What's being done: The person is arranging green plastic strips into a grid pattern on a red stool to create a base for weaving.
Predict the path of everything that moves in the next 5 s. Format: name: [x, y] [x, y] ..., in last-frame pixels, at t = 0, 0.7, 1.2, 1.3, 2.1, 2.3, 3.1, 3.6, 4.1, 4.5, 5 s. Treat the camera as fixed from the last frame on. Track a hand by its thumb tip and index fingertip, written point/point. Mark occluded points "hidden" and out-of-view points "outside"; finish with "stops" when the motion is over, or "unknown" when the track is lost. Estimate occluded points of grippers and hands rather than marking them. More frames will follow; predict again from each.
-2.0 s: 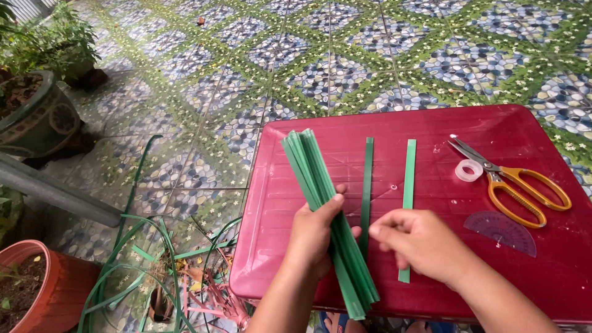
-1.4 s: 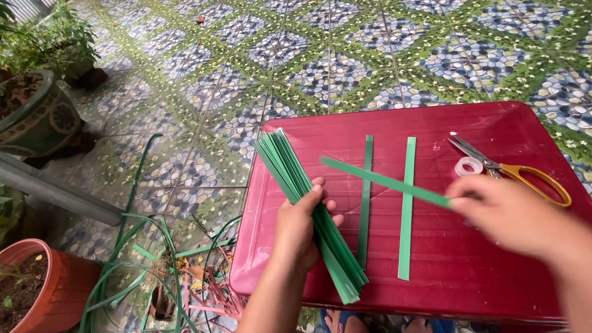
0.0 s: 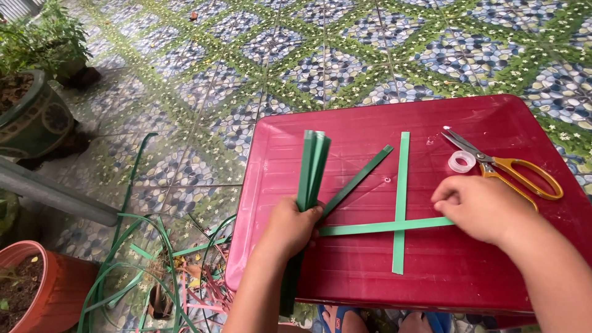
bundle of green plastic strips: [303, 217] [307, 219] [344, 229] [353, 230] [337, 222] [336, 222] [356, 227] [280, 205] [247, 192] stops
dark green plastic strip: [340, 196] [349, 200] [364, 212] [363, 224] [355, 212] stops
light green plastic strip: [388, 227] [386, 218] [370, 216] [371, 216] [369, 222] stops
dark green plastic strip: hidden hidden hidden hidden hidden hidden [397, 205] [394, 175] [343, 165] [333, 160] [340, 160]
left hand: [319, 208]/[315, 217] [324, 209]/[323, 220] [357, 229]/[357, 232] [363, 238]/[361, 239] [352, 223]/[354, 222] [350, 222]/[353, 223] [379, 233]/[377, 235] [304, 190]/[310, 190] [268, 170]/[267, 177] [258, 169]/[259, 171] [260, 169]/[260, 172]
right hand: [440, 204]/[435, 208] [426, 210]/[424, 202] [396, 230]/[391, 207] [398, 231]/[390, 208] [407, 223]/[392, 219] [409, 227]/[394, 220] [410, 182]/[398, 189] [442, 158]/[437, 157] [431, 174]/[418, 167] [422, 179]/[415, 172] [421, 179]/[414, 172]

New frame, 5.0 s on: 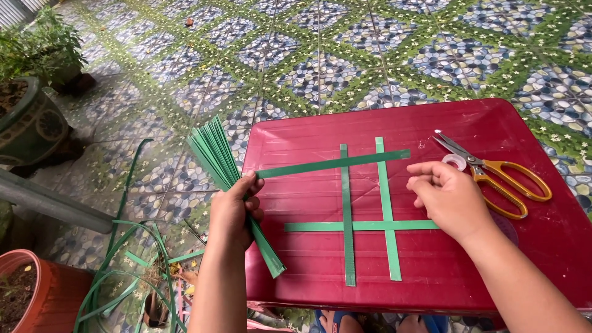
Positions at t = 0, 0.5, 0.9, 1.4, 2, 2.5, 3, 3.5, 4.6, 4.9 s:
bundle of green plastic strips: [238, 197] [236, 197] [235, 197] [234, 198] [226, 196] [220, 192] [227, 191] [269, 188] [291, 195] [293, 193]
dark green plastic strip: [333, 164] [331, 164] [329, 167] [329, 167] [316, 165] [305, 164] [307, 164] [334, 156] [349, 161] [349, 162]
left hand: [254, 173]/[254, 177] [252, 174]/[254, 177] [251, 173]/[250, 178] [250, 173]/[250, 178] [242, 172]/[240, 183] [235, 169]/[244, 182] [242, 169]/[249, 180] [281, 169]/[282, 176] [298, 189]/[292, 186] [301, 192]/[295, 187]
right hand: [413, 181]/[406, 174] [411, 182]/[404, 175] [411, 183]/[404, 175] [412, 182]/[405, 175] [389, 200]/[392, 188] [377, 200]/[371, 128] [382, 200]/[364, 128] [379, 197]/[364, 129] [382, 189]/[387, 123] [381, 186]/[378, 140]

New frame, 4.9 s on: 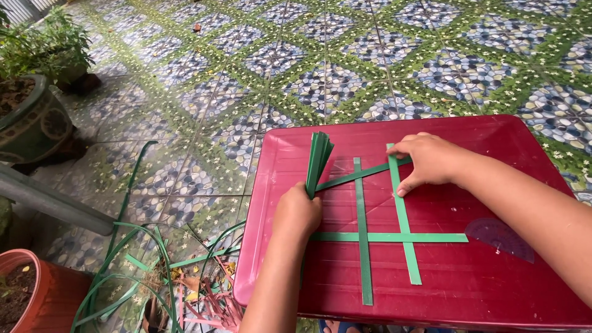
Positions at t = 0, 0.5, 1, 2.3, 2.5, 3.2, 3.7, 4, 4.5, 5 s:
bundle of green plastic strips: [309, 202] [354, 213] [349, 214] [305, 158] [304, 161] [303, 169] stops
light green plastic strip: [384, 238] [384, 238] [384, 238] [384, 238] [384, 238] [384, 238] [384, 238] [384, 238] [384, 238] [391, 247]
dark green plastic strip: [365, 172] [365, 173] [361, 191] [381, 189] stops
scissors with orange handles: [517, 181] [517, 181] [517, 181] [517, 181] [517, 181] [517, 181] [517, 181] [506, 174] [509, 184] [509, 184]
translucent purple protractor: [500, 238] [500, 238] [500, 238] [500, 238] [500, 238] [517, 244] [527, 247] [531, 248] [543, 240] [543, 240]
left hand: [317, 201]/[309, 196] [372, 242]/[360, 206] [365, 230]/[354, 204] [318, 166]/[305, 139] [320, 170]/[304, 139] [328, 173]/[307, 143] [365, 227]/[359, 200] [366, 230]/[360, 204] [361, 233]/[361, 211] [341, 251]/[339, 234]
right hand: [397, 197]/[393, 152] [394, 201]/[394, 166] [393, 202]/[395, 173] [462, 194]/[456, 187] [459, 194]/[453, 187] [452, 194]/[447, 188] [463, 222]/[471, 208] [487, 214]/[489, 205] [430, 228]/[428, 220] [434, 258]/[436, 251]

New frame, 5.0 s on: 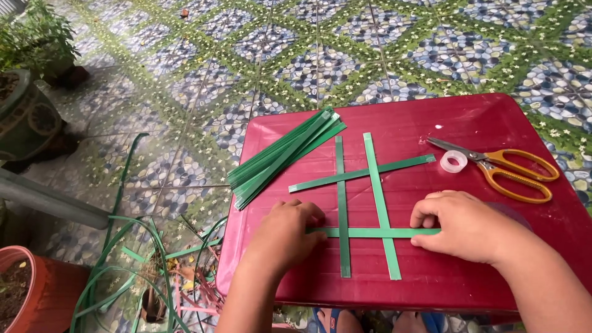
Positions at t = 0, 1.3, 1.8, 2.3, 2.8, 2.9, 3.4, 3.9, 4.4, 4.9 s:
dark green plastic strip: [342, 205] [342, 205] [342, 205] [341, 206] [328, 209] [326, 210] [330, 216] [333, 225] stops
light green plastic strip: [380, 204] [380, 204] [380, 204] [380, 205] [390, 208] [392, 209] [395, 209] [395, 219] stops
light green plastic strip: [368, 233] [378, 269] [378, 269] [378, 269] [378, 269] [378, 269] [378, 269] [378, 269] [386, 281] [384, 277]
left hand: [322, 238]/[321, 221] [317, 228]/[317, 230] [325, 224]/[326, 226] [349, 245]/[350, 211] [341, 251]/[337, 216] [335, 241]/[334, 213] [336, 250]/[333, 201] [345, 263]/[334, 211] [320, 268]/[309, 251] [312, 274]/[309, 258]
right hand: [416, 242]/[418, 235] [423, 239]/[434, 248] [418, 233]/[427, 241] [390, 236]/[374, 211] [396, 243]/[383, 216] [398, 245]/[385, 216] [392, 233]/[389, 200] [396, 247]/[385, 217] [431, 289]/[443, 267] [432, 286]/[437, 262]

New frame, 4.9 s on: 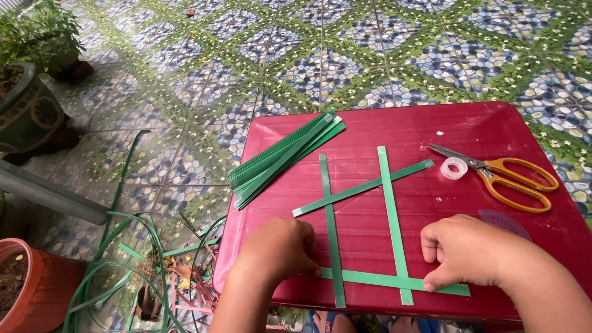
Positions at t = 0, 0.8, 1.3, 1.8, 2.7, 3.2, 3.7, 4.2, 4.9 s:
bundle of green plastic strips: [284, 158] [284, 158] [284, 158] [284, 158] [284, 158] [284, 158] [282, 148] [274, 149] [267, 150]
dark green plastic strip: [331, 228] [331, 228] [331, 228] [331, 228] [319, 228] [314, 226] stops
light green plastic strip: [393, 224] [393, 224] [393, 224] [393, 224] [399, 224] [407, 225] stops
dark green plastic strip: [364, 188] [366, 186] [361, 174] [362, 165] stops
left hand: [310, 275]/[307, 259] [313, 222]/[307, 222] [334, 219]/[311, 198] [330, 204]/[306, 178] [336, 236]/[318, 190] [329, 230]/[317, 191] [272, 166]/[262, 143] [265, 166]/[257, 151] [283, 169]/[272, 172]
right hand: [429, 291]/[435, 268] [405, 207]/[402, 178] [401, 203]/[401, 176] [400, 199]/[401, 173] [388, 221]/[391, 192] [397, 223]/[398, 192] [397, 221]/[397, 188] [398, 221]/[397, 186] [401, 224]/[401, 190]

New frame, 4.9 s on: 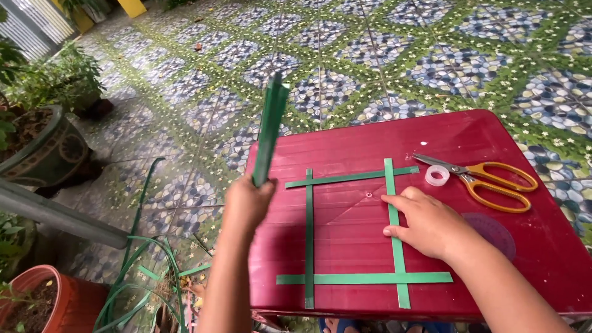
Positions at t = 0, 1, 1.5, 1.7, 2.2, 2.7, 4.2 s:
bundle of green plastic strips: [262, 171] [290, 209] [292, 211] [292, 209] [296, 207] [281, 201] [280, 204]
dark green plastic strip: [309, 237] [297, 238] [301, 238] [302, 237] [299, 242] [299, 234] [301, 235]
light green plastic strip: [396, 231] [396, 231] [396, 231] [396, 231] [396, 231] [396, 231] [414, 228]
left hand: [277, 187]/[269, 190] [301, 229]/[286, 231] [300, 229]/[290, 231] [298, 229]/[290, 229] [302, 225]/[294, 225] [298, 219]/[293, 222] [301, 227]/[274, 225]
right hand: [387, 231]/[387, 199] [387, 230]/[386, 200] [387, 230]/[386, 200] [387, 229]/[386, 199] [388, 231]/[386, 201] [398, 230]/[397, 200] [408, 227]/[403, 196]

